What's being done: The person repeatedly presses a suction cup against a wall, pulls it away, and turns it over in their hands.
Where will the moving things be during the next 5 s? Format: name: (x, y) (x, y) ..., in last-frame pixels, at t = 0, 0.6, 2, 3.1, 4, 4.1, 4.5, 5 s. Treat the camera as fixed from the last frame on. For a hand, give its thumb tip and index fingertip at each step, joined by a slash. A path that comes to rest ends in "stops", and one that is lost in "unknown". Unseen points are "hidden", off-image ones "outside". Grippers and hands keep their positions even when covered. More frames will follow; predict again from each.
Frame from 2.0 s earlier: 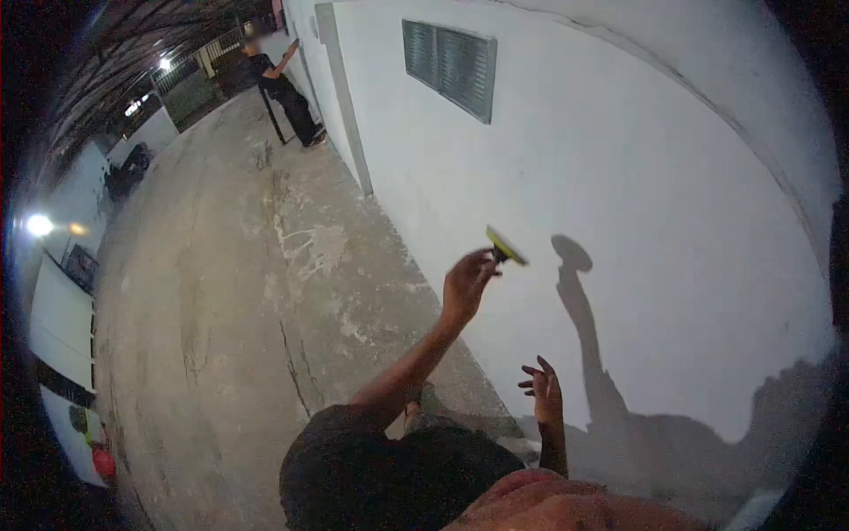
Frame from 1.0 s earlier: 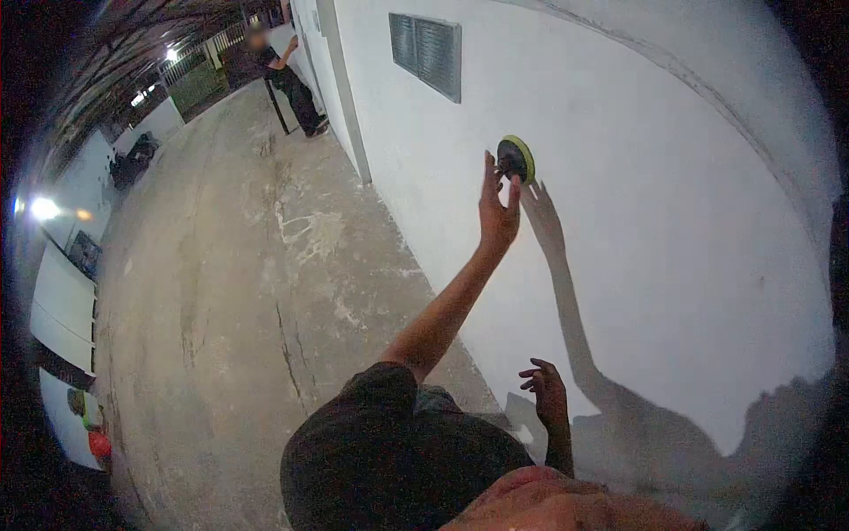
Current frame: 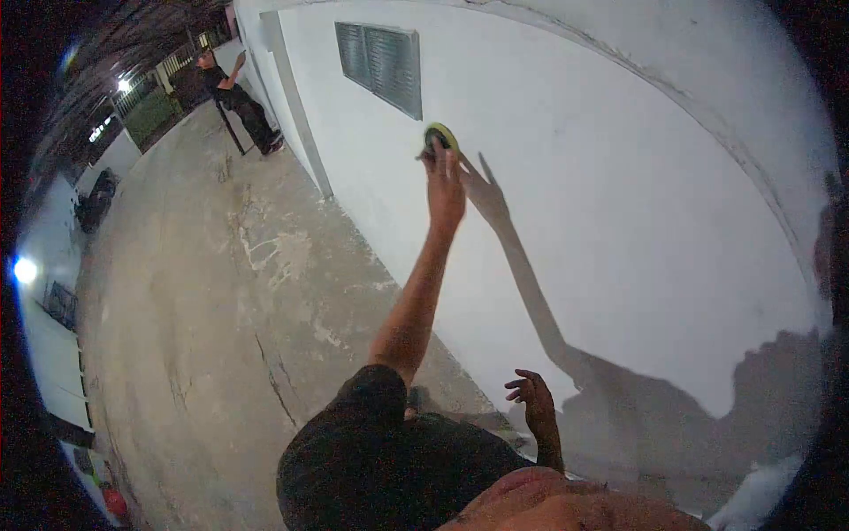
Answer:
round black and yellow disc pad (suction cup): (440, 142) (509, 200) (446, 81) (444, 62) (454, 79) (475, 87) (496, 40) (510, 73)
left hand: (465, 166)/(439, 140) (530, 220)/(497, 185) (469, 100)/(460, 70) (466, 85)/(441, 57) (477, 101)/(467, 87) (496, 112)/(486, 97) (524, 69)/(511, 34) (533, 102)/(527, 58)
right hand: (528, 380)/(516, 374) (543, 402)/(533, 394) (541, 404)/(525, 399) (539, 403)/(528, 399) (542, 412)/(528, 406) (540, 413)/(526, 407) (540, 414)/(527, 408) (532, 421)/(520, 415)

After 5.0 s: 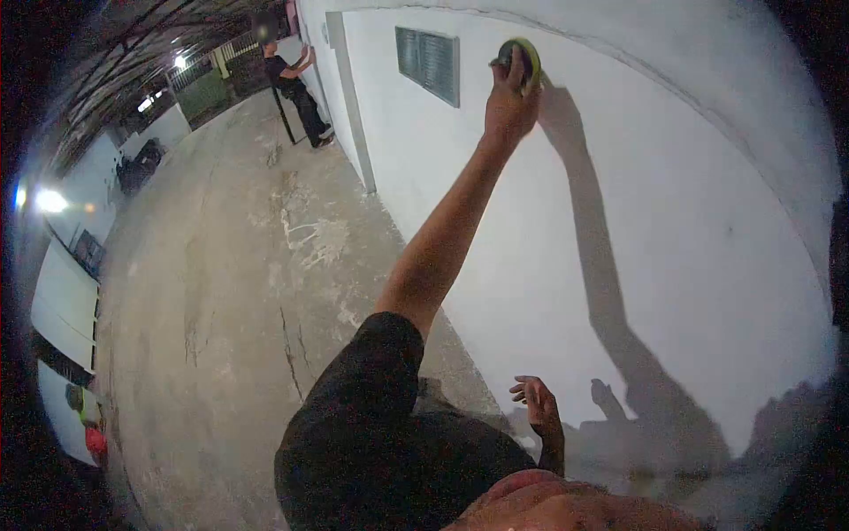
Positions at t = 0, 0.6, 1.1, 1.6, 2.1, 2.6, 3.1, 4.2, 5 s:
round black and yellow disc pad (suction cup): (519, 64) (482, 99) (473, 100) (477, 93) (461, 82) (467, 75) (484, 61) (503, 28) (508, 42)
left hand: (538, 87)/(529, 52) (490, 113)/(477, 91) (476, 113)/(469, 94) (494, 113)/(492, 99) (478, 96)/(477, 87) (477, 86)/(477, 79) (505, 73)/(501, 62) (531, 47)/(504, 18) (536, 63)/(518, 34)
right hand: (527, 383)/(518, 379) (527, 382)/(517, 379) (514, 376)/(507, 378) (516, 379)/(509, 380) (522, 384)/(517, 382) (524, 381)/(518, 379) (514, 375)/(505, 374) (515, 372)/(505, 373) (551, 411)/(540, 410)

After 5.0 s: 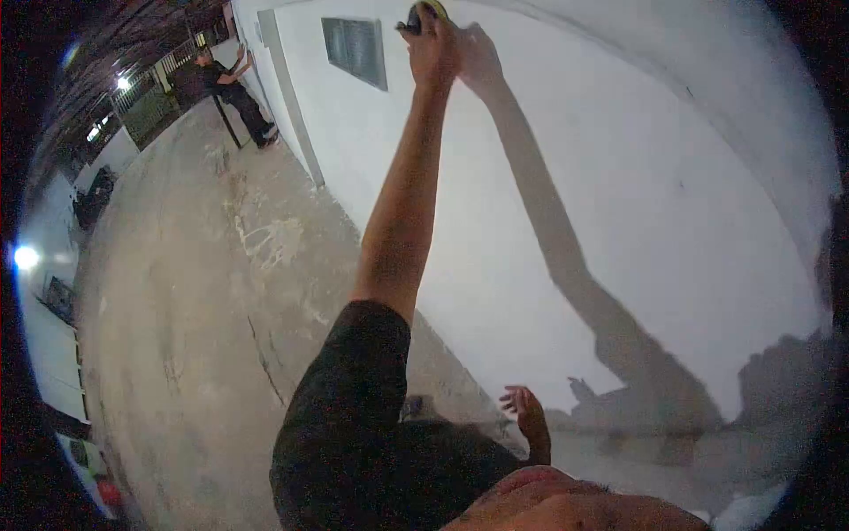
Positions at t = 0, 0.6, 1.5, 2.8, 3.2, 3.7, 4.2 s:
round black and yellow disc pad (suction cup): (426, 17) (482, 35) (452, 17) (419, 46) (471, 114) (514, 140) (539, 255)
left hand: (458, 35)/(435, 7) (522, 64)/(507, 23) (476, 33)/(440, 2) (445, 64)/(418, 38) (492, 133)/(468, 106) (544, 170)/(519, 132) (543, 278)/(519, 244)
right hand: (518, 391)/(508, 390) (541, 419)/(523, 418) (514, 393)/(501, 392) (502, 376)/(491, 375) (517, 395)/(505, 394) (530, 412)/(515, 411) (530, 415)/(515, 413)

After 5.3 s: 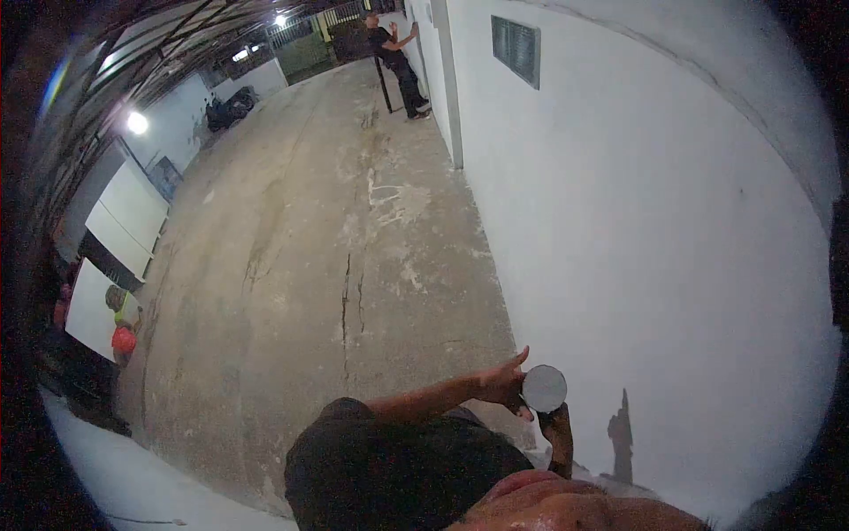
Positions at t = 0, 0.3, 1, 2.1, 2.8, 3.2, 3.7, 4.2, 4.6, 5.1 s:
round black and yellow disc pad (suction cup): (544, 388) (525, 362) (425, 310) (422, 307) (433, 316) (432, 325) (431, 334) (436, 343) (430, 347) (474, 318)
left hand: (524, 357)/(545, 386) (487, 332)/(510, 358) (408, 322)/(434, 298) (400, 323)/(427, 280) (417, 320)/(440, 319) (409, 333)/(429, 300) (400, 340)/(427, 300) (405, 295)/(431, 315) (423, 306)/(439, 333) (450, 274)/(484, 300)
right hand: (535, 408)/(542, 401) (516, 389)/(517, 380) (436, 325)/(432, 329) (443, 302)/(432, 311) (444, 313)/(449, 322) (447, 324)/(446, 334) (447, 329)/(441, 336) (446, 331)/(449, 327) (456, 338)/(464, 328) (477, 286)/(485, 291)

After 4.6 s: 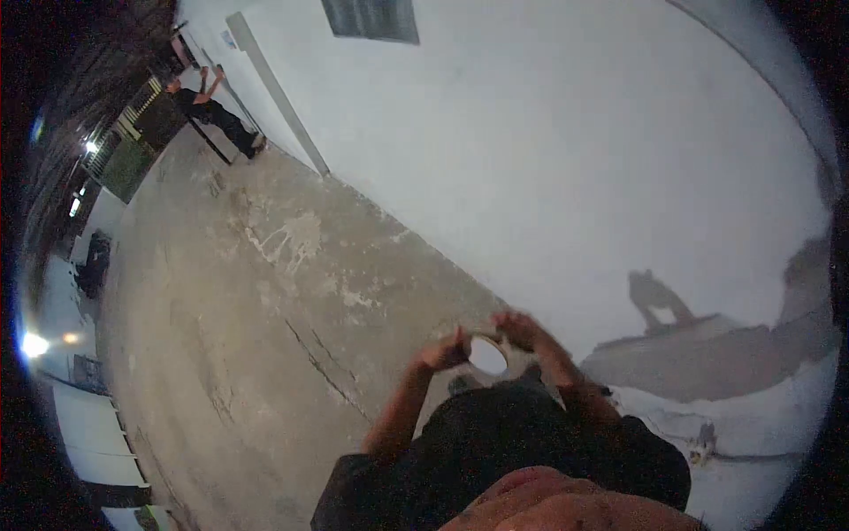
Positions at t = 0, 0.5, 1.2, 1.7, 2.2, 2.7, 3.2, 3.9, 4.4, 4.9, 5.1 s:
round black and yellow disc pad (suction cup): (487, 354) (501, 300) (526, 73) (560, 94) (542, 238) (514, 227) (490, 218) (462, 225) stops
left hand: (459, 326)/(484, 336) (454, 278)/(494, 278) (528, 91)/(507, 79) (575, 117)/(550, 100) (517, 251)/(537, 242) (483, 233)/(507, 239) (484, 239)/(485, 235) (468, 235)/(476, 231) (461, 236)/(470, 227) stops
right hand: (500, 328)/(495, 314) (538, 274)/(536, 272) (641, 290)/(634, 303) (629, 291)/(624, 301) (571, 261)/(566, 253) (515, 258)/(514, 252) (502, 237)/(497, 248) (481, 230)/(475, 247) (477, 236)/(470, 254) (470, 241)/(463, 255) (473, 243)/(467, 257)

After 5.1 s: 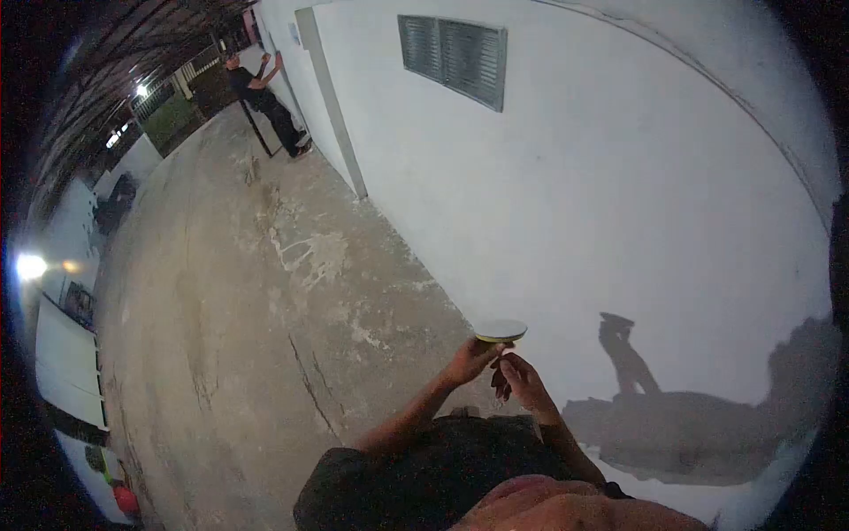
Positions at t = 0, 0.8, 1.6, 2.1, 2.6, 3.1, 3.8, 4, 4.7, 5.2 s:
round black and yellow disc pad (suction cup): (500, 332) (549, 101) (641, 120) (647, 109) (655, 97) (644, 116) (672, 182) (631, 133) (674, 261) (642, 330)
left hand: (501, 344)/(504, 335) (554, 116)/(527, 113) (641, 124)/(613, 120) (651, 117)/(625, 113) (660, 105)/(631, 103) (648, 119)/(620, 120) (671, 181)/(644, 178) (634, 133)/(608, 137) (671, 266)/(656, 262) (637, 349)/(631, 332)
right hand: (507, 361)/(497, 370) (573, 404)/(567, 406) (612, 440)/(608, 440) (613, 433)/(608, 432) (617, 430)/(609, 433) (617, 431)/(611, 432) (610, 429)/(605, 431) (613, 431)/(608, 430) (612, 431)/(607, 433) (623, 435)/(618, 435)

